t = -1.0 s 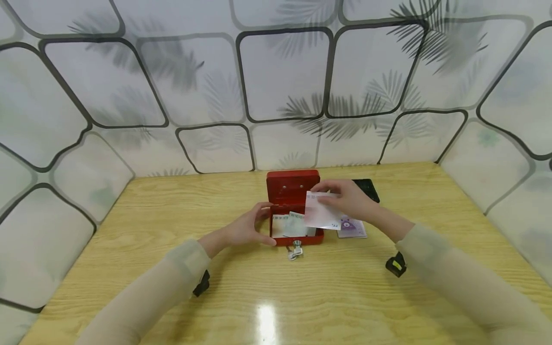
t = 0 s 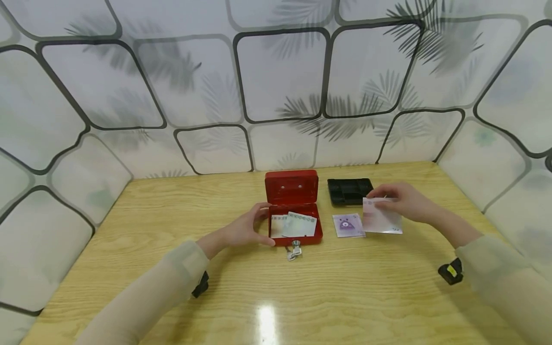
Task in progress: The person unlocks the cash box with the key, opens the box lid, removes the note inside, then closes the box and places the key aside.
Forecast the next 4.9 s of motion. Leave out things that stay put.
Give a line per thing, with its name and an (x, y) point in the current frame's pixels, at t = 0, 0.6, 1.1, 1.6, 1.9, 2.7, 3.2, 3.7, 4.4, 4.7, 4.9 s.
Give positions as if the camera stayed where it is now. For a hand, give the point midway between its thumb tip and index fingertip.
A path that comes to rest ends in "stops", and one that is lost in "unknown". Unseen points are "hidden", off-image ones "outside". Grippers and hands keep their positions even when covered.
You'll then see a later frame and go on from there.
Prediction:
right hand: (370, 201) (374, 210) (371, 215) (372, 215) (360, 209) (307, 215) (300, 217) (296, 220) stops

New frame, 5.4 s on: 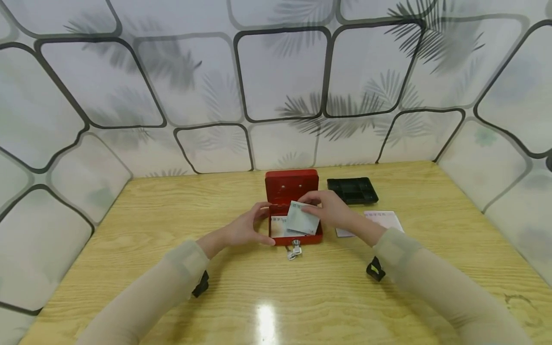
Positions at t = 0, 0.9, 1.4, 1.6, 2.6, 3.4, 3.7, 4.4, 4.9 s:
pale green paper note: (303, 218) (363, 210) (399, 212) (411, 212) (419, 222) stops
right hand: (299, 207) (358, 196) (393, 197) (402, 196) (407, 211) (386, 198) (345, 205) (293, 222) (291, 223)

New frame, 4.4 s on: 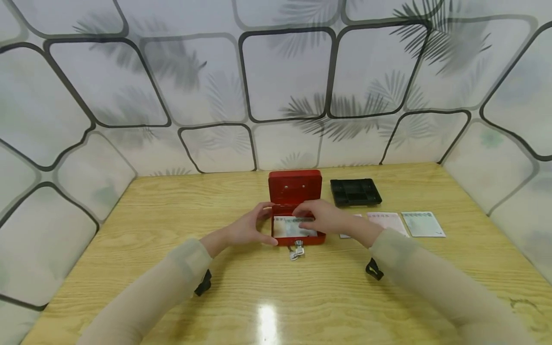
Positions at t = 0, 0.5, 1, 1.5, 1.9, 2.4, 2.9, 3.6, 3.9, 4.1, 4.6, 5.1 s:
pale green paper note: (298, 227) (298, 228) (299, 227) (302, 228) (303, 226) (302, 226) (302, 219) (332, 214) (350, 226) (356, 236) (352, 256) (356, 258)
right hand: (295, 222) (294, 223) (295, 221) (297, 218) (296, 218) (295, 219) (296, 207) (328, 200) (344, 210) (348, 221) (343, 242) (347, 246)

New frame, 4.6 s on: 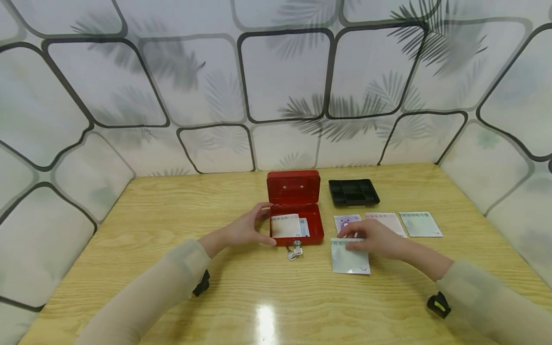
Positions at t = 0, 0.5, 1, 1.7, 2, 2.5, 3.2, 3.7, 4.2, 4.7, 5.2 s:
beige paper note: (285, 226) (285, 226) (285, 226) (285, 226) (285, 226) (285, 228) (286, 226) (286, 225) (286, 224) (291, 218) (316, 210)
right hand: (341, 242) (345, 246) (344, 244) (298, 221) (285, 222) (284, 224) (283, 220) (284, 219) (284, 216) (288, 208) (315, 198)

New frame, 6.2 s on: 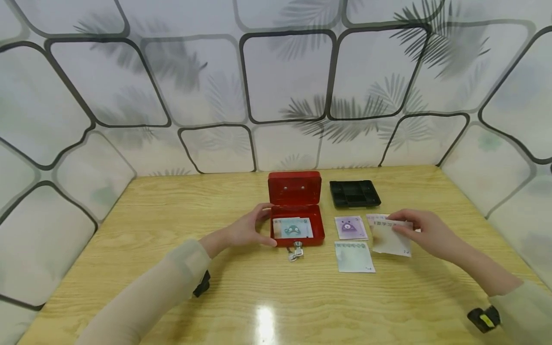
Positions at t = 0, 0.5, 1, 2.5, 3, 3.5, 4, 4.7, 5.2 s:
beige paper note: (392, 238) (399, 254) (398, 261) hidden hidden hidden hidden hidden hidden
right hand: (390, 224) (390, 239) (388, 248) (298, 222) (291, 225) (290, 223) stops

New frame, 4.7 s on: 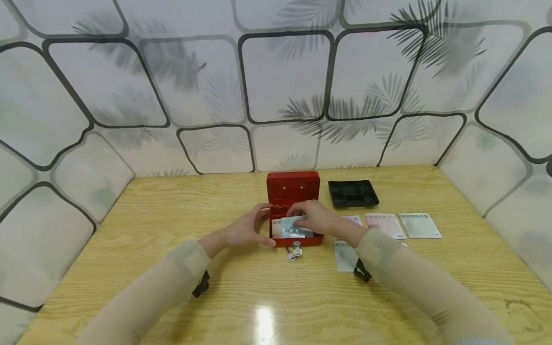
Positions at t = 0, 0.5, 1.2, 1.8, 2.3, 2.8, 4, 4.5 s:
blue note with cartoon monster: (296, 228) (296, 226) (308, 214) (368, 222) (415, 233) (443, 249) (436, 259) (436, 259)
right hand: (290, 221) (289, 220) (304, 201) (361, 207) (406, 219) (429, 233) (419, 239) (365, 221)

